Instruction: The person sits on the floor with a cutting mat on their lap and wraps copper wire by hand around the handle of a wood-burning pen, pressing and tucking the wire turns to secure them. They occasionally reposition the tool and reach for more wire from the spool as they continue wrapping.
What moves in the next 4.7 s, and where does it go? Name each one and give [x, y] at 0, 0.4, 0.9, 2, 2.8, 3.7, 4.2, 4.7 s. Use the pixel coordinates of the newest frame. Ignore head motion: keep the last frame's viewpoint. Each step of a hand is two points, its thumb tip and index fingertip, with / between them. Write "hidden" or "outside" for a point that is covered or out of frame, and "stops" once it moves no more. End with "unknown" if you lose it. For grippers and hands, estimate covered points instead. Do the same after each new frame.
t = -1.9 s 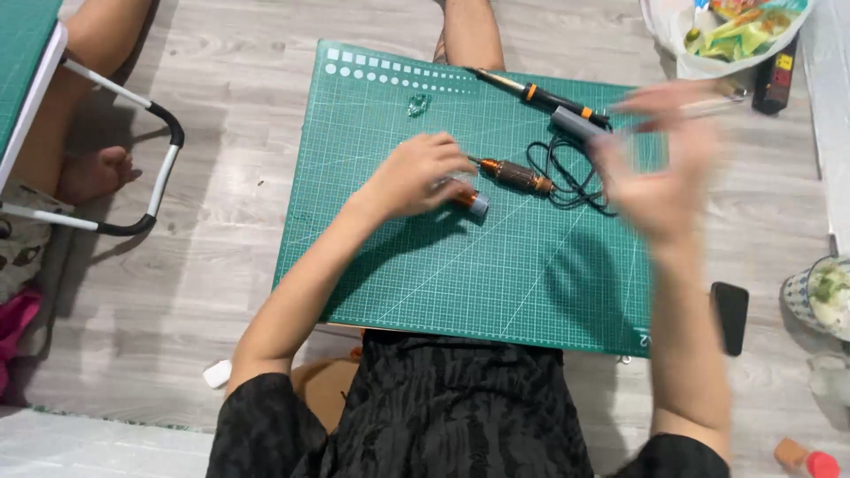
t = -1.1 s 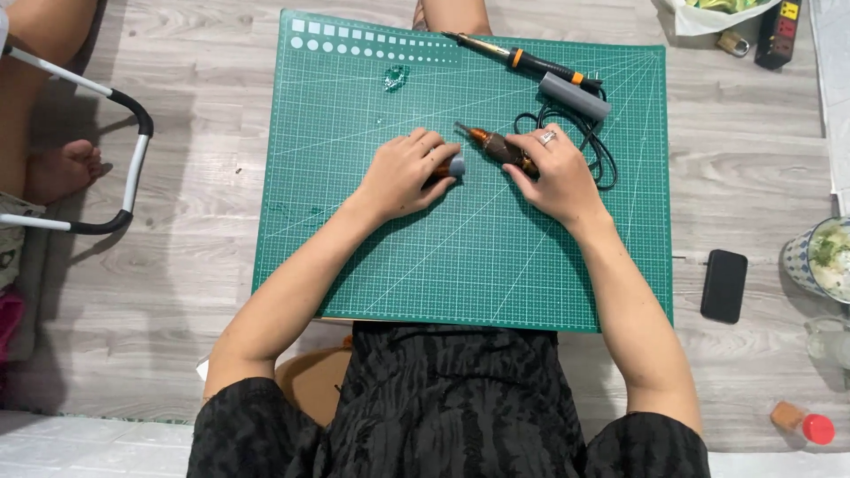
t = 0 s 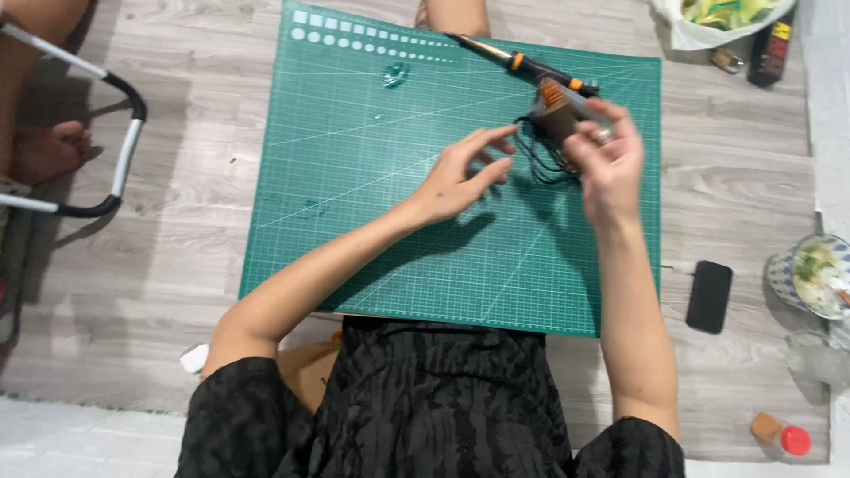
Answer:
copper-wound motor rotor (brown pen-like tool): [559, 122] [453, 166] [445, 155] [459, 158] [468, 179] [452, 153] [440, 147] [449, 155]
gray spool of copper wire: [532, 127] [551, 122] stops
left hand: [504, 159]/[513, 126] [443, 163]/[462, 150] [431, 146]/[453, 137] [449, 158]/[457, 131] [464, 176]/[473, 149] [442, 150]/[446, 130] [428, 139]/[441, 127] [435, 144]/[458, 125]
right hand: [565, 142]/[592, 101] [477, 181]/[477, 148] [526, 181]/[489, 164] [481, 203]/[480, 199] [488, 183]/[485, 182] [470, 189]/[469, 193] [481, 193]/[493, 195] [493, 179]/[486, 176]

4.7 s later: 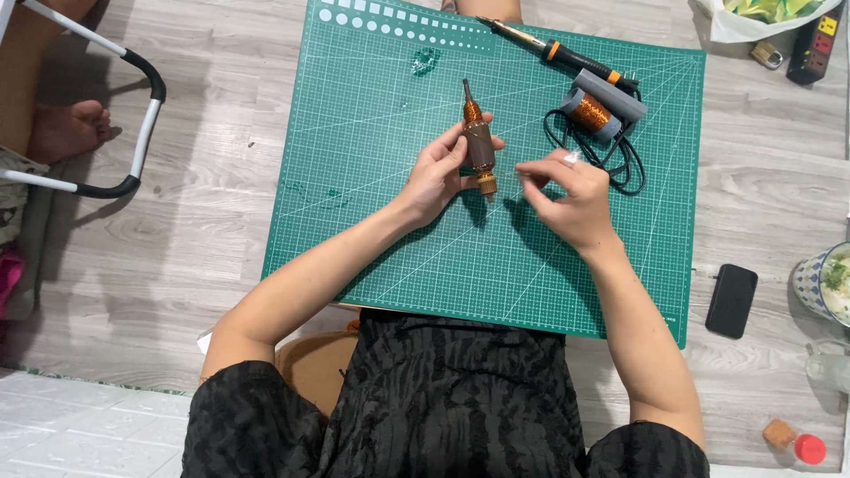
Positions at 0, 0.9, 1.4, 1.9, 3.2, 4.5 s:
copper-wound motor rotor (brown pen-like tool): [479, 145] [475, 146] [463, 133] [452, 135] [465, 147] [466, 143]
left hand: [466, 133]/[490, 114] [463, 133]/[487, 111] [449, 125]/[472, 101] [446, 124]/[464, 94] [457, 133]/[476, 102] [452, 125]/[453, 100]
right hand: [525, 172]/[518, 168] [506, 194]/[509, 180] [502, 198]/[490, 201] [492, 188]/[490, 182] [500, 188]/[492, 173] [581, 145]/[564, 146]

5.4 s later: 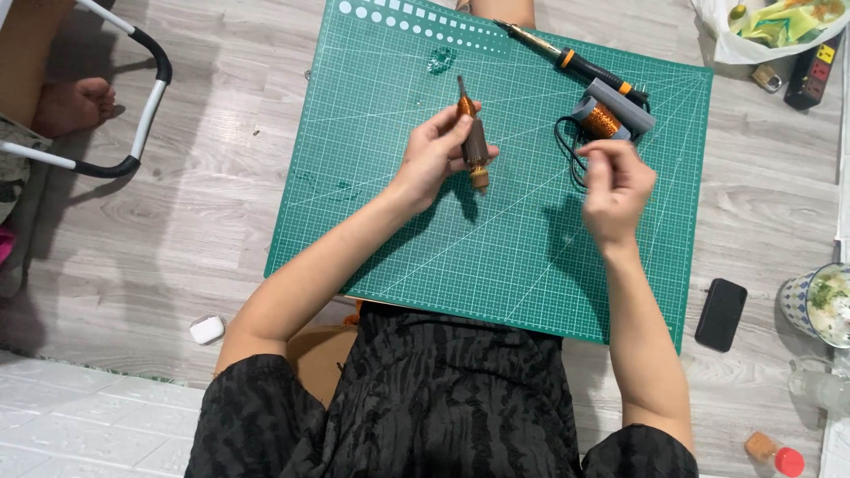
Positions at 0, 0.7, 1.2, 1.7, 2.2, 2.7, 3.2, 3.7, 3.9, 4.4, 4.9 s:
copper-wound motor rotor (brown pen-like tool): [474, 139] [464, 129] [431, 108] [456, 116] [497, 182] [508, 179] [502, 180] [512, 183] [513, 195] [516, 203] [503, 176]
left hand: [465, 119]/[480, 105] [455, 110]/[462, 93] [430, 95]/[419, 75] [441, 98]/[458, 80] [508, 156]/[515, 150] [518, 174]/[526, 157] [510, 160]/[518, 146] [522, 175]/[530, 168] [523, 190]/[531, 180] [529, 206]/[538, 194] [511, 156]/[521, 149]
right hand: [593, 154]/[581, 152] [620, 146]/[605, 150] [605, 163]/[595, 178] [608, 161]/[592, 164] [555, 167]/[554, 168] [547, 168]/[540, 165] [548, 172]/[536, 171] [544, 176]/[531, 181] [543, 181]/[539, 182] [541, 187]/[546, 187] [536, 184]/[528, 188]

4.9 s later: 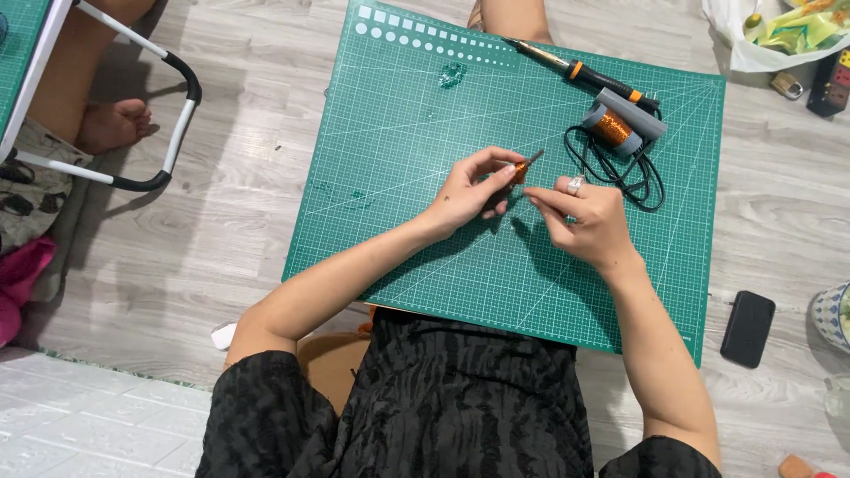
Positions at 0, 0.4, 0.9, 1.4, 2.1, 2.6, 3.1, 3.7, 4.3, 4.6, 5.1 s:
copper-wound motor rotor (brown pen-like tool): [505, 186] [509, 201] [513, 222] [510, 200] [495, 176] [502, 197] [504, 188] [497, 191] [504, 214] [512, 225] [513, 199]
left hand: [512, 167]/[522, 160] [527, 193]/[532, 188] [530, 228]/[533, 214] [531, 201]/[540, 191] [512, 172]/[511, 159] [526, 203]/[526, 185] [520, 186]/[522, 175] [510, 168]/[515, 165] [519, 206]/[527, 175] [523, 223]/[533, 216] [523, 183]/[529, 180]
right hand: [535, 192]/[528, 197] [545, 190]/[539, 194] [537, 199]/[541, 196] [541, 192]/[538, 192] [553, 192]/[549, 191] [579, 174]/[579, 174] [524, 201]/[528, 170] [532, 186]/[528, 181] [537, 186]/[533, 186] [534, 193]/[536, 195] [540, 189]/[544, 195]

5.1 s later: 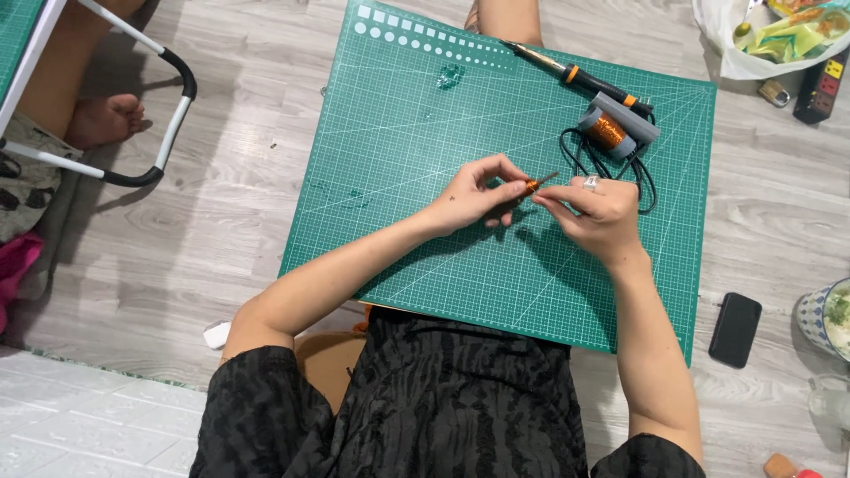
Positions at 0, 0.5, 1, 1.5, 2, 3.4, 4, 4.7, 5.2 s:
copper-wound motor rotor (brown pen-like tool): [510, 199] [508, 199] [511, 221] [506, 206] [511, 193] [509, 191] [510, 216] [516, 215] [505, 183]
left hand: [521, 183]/[527, 180] [520, 192]/[524, 180] [526, 231]/[531, 195] [529, 213]/[531, 199] [520, 185]/[521, 174] [519, 178]/[521, 169] [523, 209]/[525, 202] [534, 218]/[539, 208] [513, 165]/[514, 156]
right hand: [538, 189]/[541, 195] [539, 193]/[535, 196] [539, 200]/[543, 199] [536, 203]/[538, 206] [548, 189]/[542, 187] [541, 190]/[538, 192] [536, 203]/[540, 203] [543, 209]/[551, 208] [530, 195]/[526, 190]

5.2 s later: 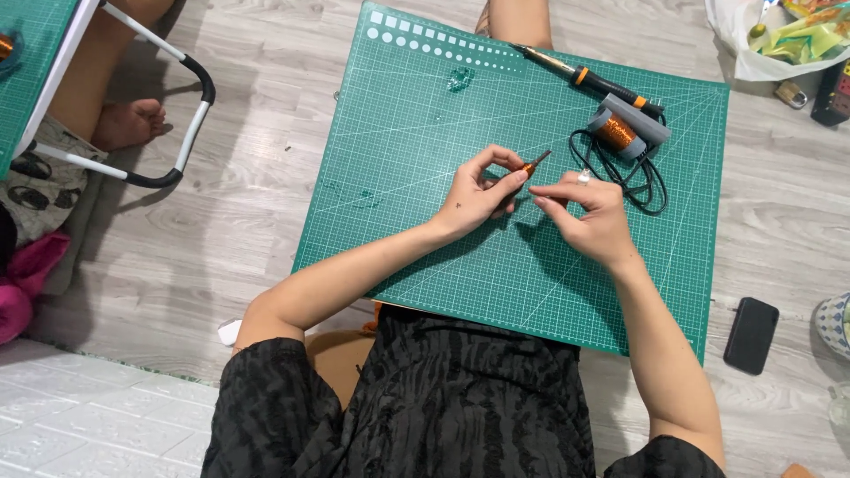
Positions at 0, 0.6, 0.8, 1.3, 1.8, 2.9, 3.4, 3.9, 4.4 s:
copper-wound motor rotor (brown pen-like tool): [513, 187] [508, 188] [513, 191] [511, 187] [509, 186] [479, 168] stops
left hand: [521, 170]/[522, 161] [516, 167]/[523, 164] [520, 172]/[530, 165] [518, 166]/[530, 159] [518, 160]/[531, 156] [473, 129]/[488, 138] [467, 129]/[482, 138] stops
right hand: [537, 199]/[533, 194] [536, 197]/[528, 195] [540, 201]/[535, 199] [544, 203]/[539, 203] [547, 198]/[542, 197] [501, 230]/[503, 235] [494, 240]/[493, 238] stops

